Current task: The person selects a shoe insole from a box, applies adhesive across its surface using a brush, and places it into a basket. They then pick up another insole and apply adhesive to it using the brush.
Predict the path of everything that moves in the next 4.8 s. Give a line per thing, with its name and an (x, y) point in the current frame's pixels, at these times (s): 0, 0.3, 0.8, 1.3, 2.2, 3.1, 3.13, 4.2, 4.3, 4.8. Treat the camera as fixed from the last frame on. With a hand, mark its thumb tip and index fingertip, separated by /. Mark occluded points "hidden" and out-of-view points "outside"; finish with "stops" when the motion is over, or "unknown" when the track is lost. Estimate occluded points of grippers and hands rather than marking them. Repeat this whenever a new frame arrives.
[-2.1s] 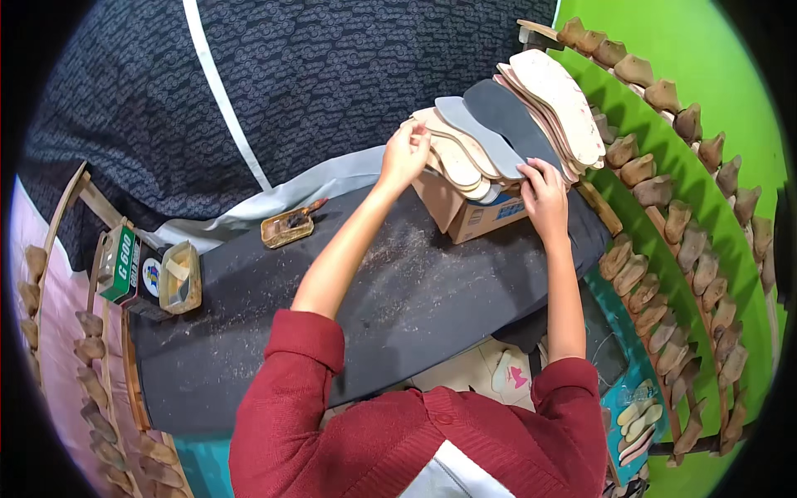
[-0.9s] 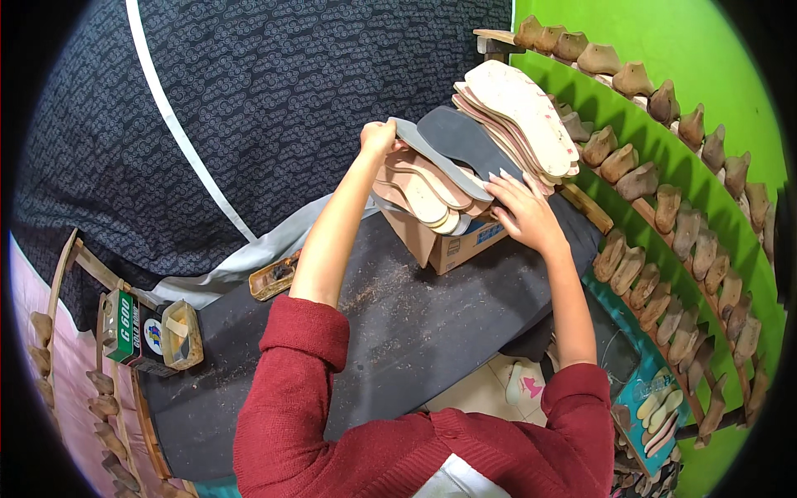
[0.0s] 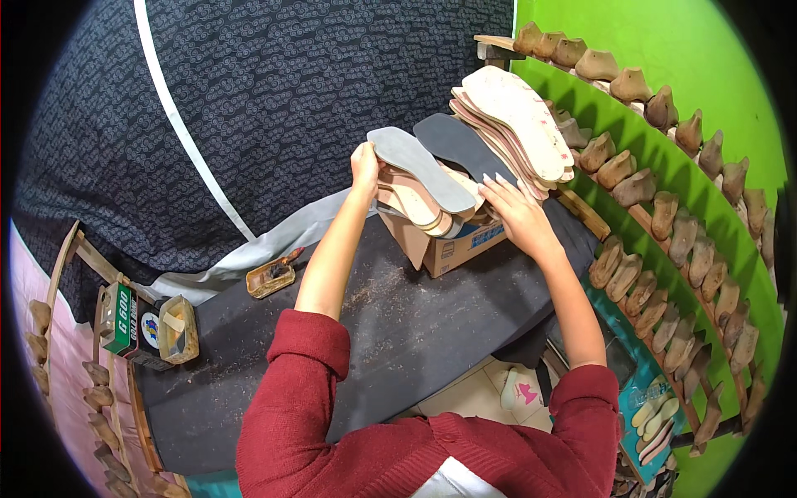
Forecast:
grey and tan insole: (422, 168) (407, 158) (406, 173) (347, 209) (283, 352) (288, 370) stops
glue brush: (281, 264) (281, 264) (281, 264) (281, 264) (281, 264) (281, 264) (281, 264) (260, 258) (264, 260) (296, 261)
left hand: (370, 141)/(381, 146) (356, 139)/(366, 143) (349, 149)/(360, 156) (276, 199)/(292, 205) (251, 375)/(248, 369) (277, 409)/(243, 374) stops
right hand: (503, 210)/(485, 188) (504, 210)/(489, 191) (496, 215)/(486, 192) (449, 236)/(447, 217) (352, 327)/(344, 325) (311, 253)/(324, 240) (309, 252)/(322, 239) (276, 239)/(270, 236) (279, 240)/(274, 236) (331, 243)/(323, 247)

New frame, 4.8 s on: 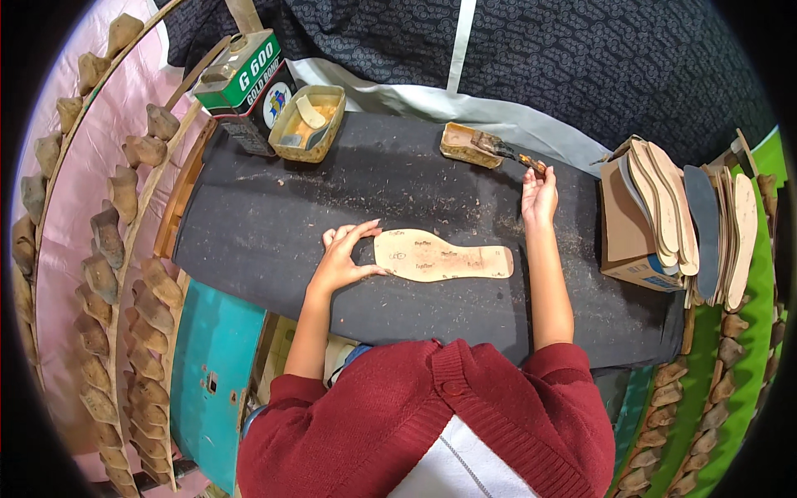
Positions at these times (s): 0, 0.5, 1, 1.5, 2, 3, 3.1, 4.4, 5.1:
glue brush: (508, 152) (439, 227) (431, 233) (446, 234) (474, 237) (439, 231) (430, 230) (461, 261) (449, 261)
left hand: (385, 276)/(376, 221) (383, 276)/(373, 220) (383, 276)/(375, 223) (382, 266)/(376, 224) (376, 256)/(374, 225) stops
right hand: (553, 167)/(541, 162) (492, 219)/(476, 212) (468, 229)/(464, 218) (475, 230)/(474, 215) (509, 231)/(510, 219) (474, 220)/(474, 208) (461, 219)/(460, 207) (483, 257)/(484, 243) (464, 257)/(468, 243)

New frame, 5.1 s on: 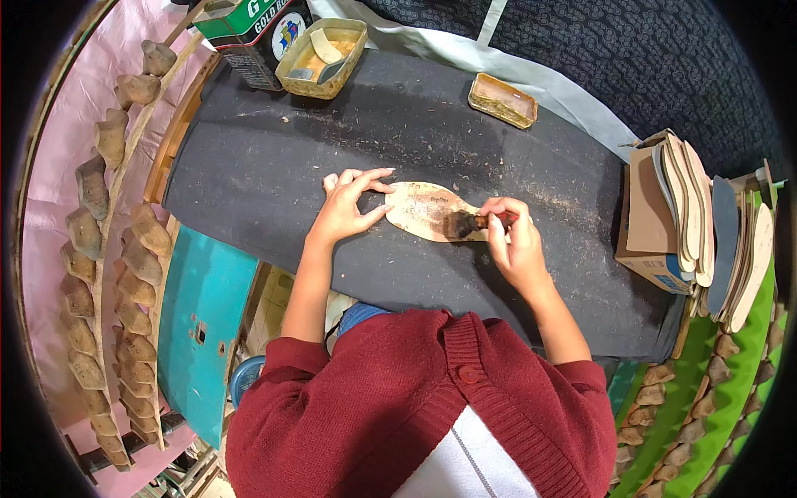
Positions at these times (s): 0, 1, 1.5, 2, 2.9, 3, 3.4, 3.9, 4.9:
glue brush: (471, 223) (490, 225) (444, 224) (434, 217) (462, 226) (482, 232) (474, 231) (477, 229) (525, 221)
right hand: (489, 221)/(496, 206) (515, 218)/(518, 209) (469, 223)/(476, 214) (461, 216)/(465, 208) (494, 226)/(497, 218) (509, 232)/(513, 224) (494, 234)/(500, 228) (502, 228)/(507, 221) (555, 200)/(555, 196)

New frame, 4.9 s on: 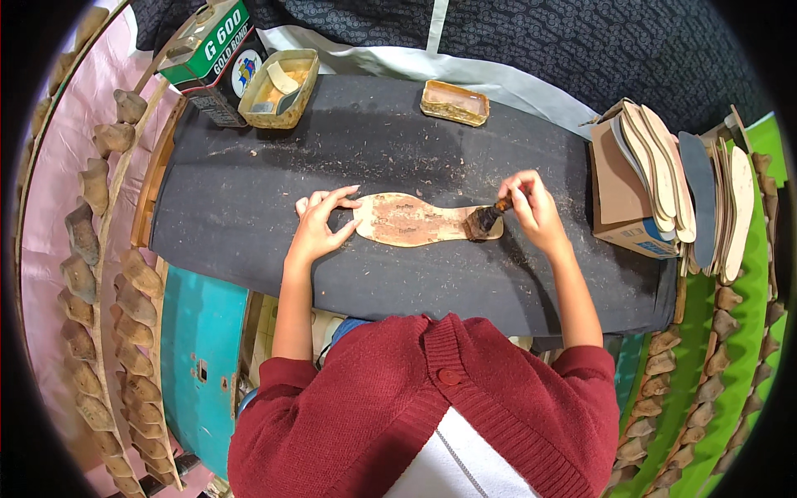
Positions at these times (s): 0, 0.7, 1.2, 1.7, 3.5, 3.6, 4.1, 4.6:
glue brush: (491, 214) (492, 83) (493, 87) (517, 106) (518, 204) (504, 204) (531, 208) (512, 219)
right hand: (516, 188)/(516, 184) (514, 58)/(515, 58) (513, 60)/(515, 61) (552, 96)/(549, 94) (555, 188)/(551, 186) (546, 189)/(542, 186) (567, 198)/(565, 195) (557, 213)/(555, 209)

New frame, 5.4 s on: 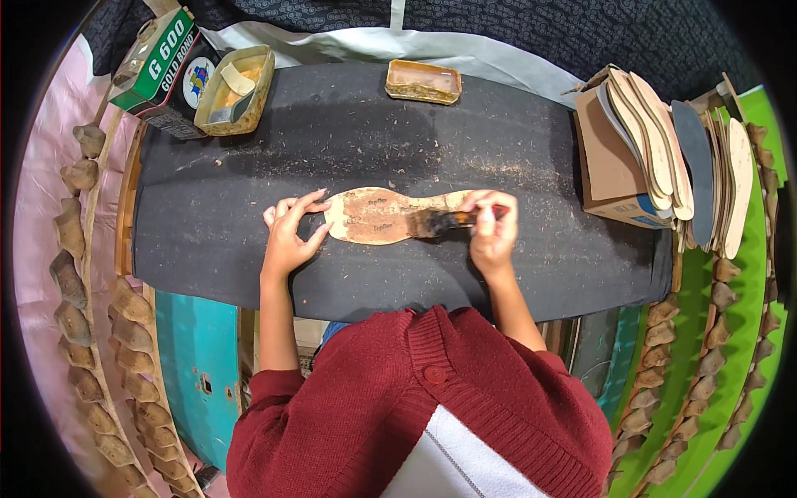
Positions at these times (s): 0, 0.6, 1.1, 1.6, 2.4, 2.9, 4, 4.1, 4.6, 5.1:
glue brush: (451, 220) (483, 216) (506, 216) (506, 215) (506, 212) (519, 207) (514, 198) (518, 194) (521, 191) (511, 192)
right hand: (486, 207)/(486, 201) (514, 210)/(517, 204) (529, 210)/(531, 205) unknown

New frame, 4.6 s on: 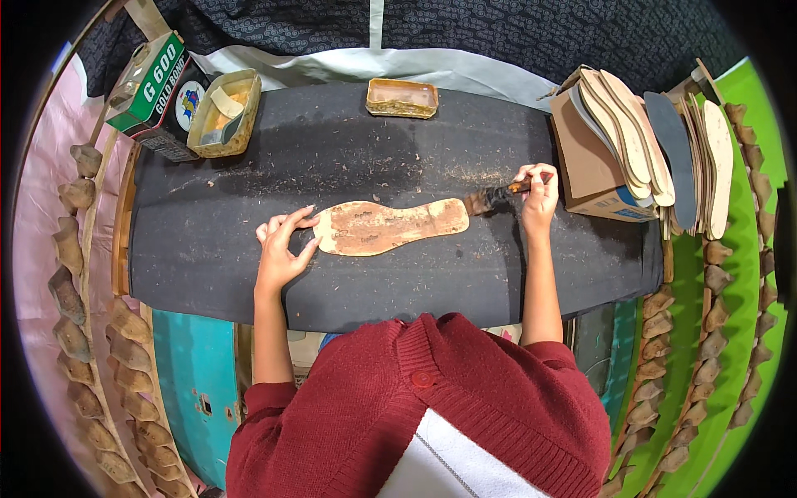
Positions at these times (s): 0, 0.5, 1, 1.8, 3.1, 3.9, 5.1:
grey and tan insole: (390, 227) (390, 226) (391, 226) (391, 225) (397, 224) (400, 233) (325, 456)
glue brush: (501, 194) (492, 197) (493, 192) (482, 114) (436, 96) stops
left hand: (315, 241)/(309, 209) (315, 241)/(309, 208) (316, 241)/(309, 209) (316, 241)/(308, 208) (308, 222)/(308, 208) (314, 230)/(320, 215) (306, 480)/(301, 470)
right hand: (536, 173)/(533, 172) (531, 169)/(527, 169) (532, 167)/(527, 166) (531, 116)/(525, 115) (484, 100)/(482, 100) (343, 221)/(346, 216) (280, 456)/(281, 447)

